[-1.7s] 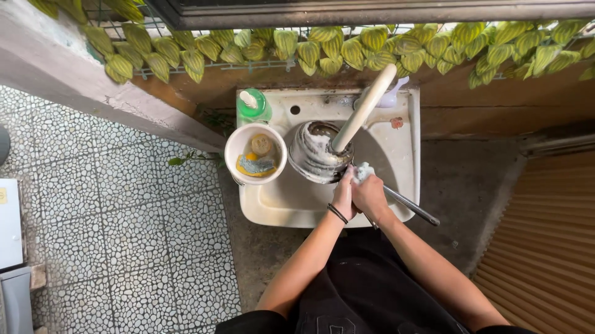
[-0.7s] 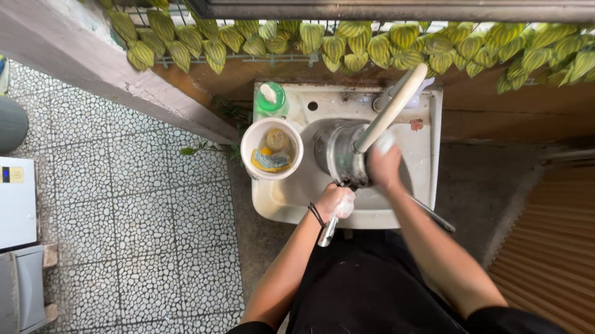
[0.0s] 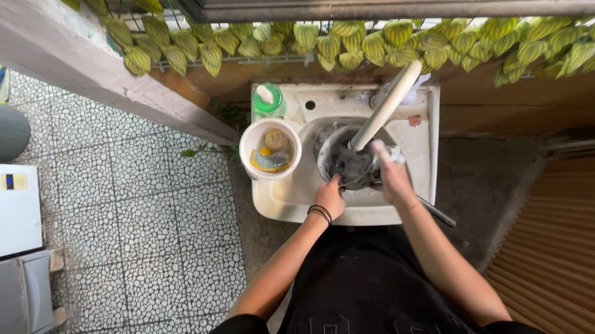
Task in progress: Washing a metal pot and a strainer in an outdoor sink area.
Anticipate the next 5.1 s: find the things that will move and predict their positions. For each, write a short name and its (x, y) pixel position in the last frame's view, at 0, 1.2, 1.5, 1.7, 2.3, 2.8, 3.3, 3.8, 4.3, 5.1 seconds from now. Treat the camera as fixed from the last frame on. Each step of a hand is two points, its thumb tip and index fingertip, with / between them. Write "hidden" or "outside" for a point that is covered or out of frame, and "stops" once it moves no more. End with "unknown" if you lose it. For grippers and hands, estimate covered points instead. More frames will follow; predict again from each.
metal pot with long handle: (351, 159) (349, 169) (344, 176) (340, 175) (342, 173) (341, 170) (336, 165) (336, 169) (337, 182) (336, 175)
soapy scrubbing sponge: (392, 157) (361, 177) (348, 179) (346, 178) (346, 172) (342, 177) (335, 179) (343, 163) hidden hidden
left hand: (338, 193)/(340, 180) (330, 187)/(316, 182) (329, 194)/(314, 188) (327, 192)/(312, 186) (329, 190)/(312, 183) (326, 189)/(310, 181) (322, 188)/(317, 190) (324, 190)/(317, 192) (320, 198)/(316, 201) (317, 195)/(315, 202)
right hand: (380, 149)/(375, 144) (354, 180)/(358, 174) (342, 190)/(345, 174) (339, 191)/(340, 181) (342, 184)/(345, 184) (339, 190)/(344, 185) (338, 185)/(342, 182) (342, 177)/(343, 179) (345, 185)/(345, 180) (338, 193)/(341, 184)

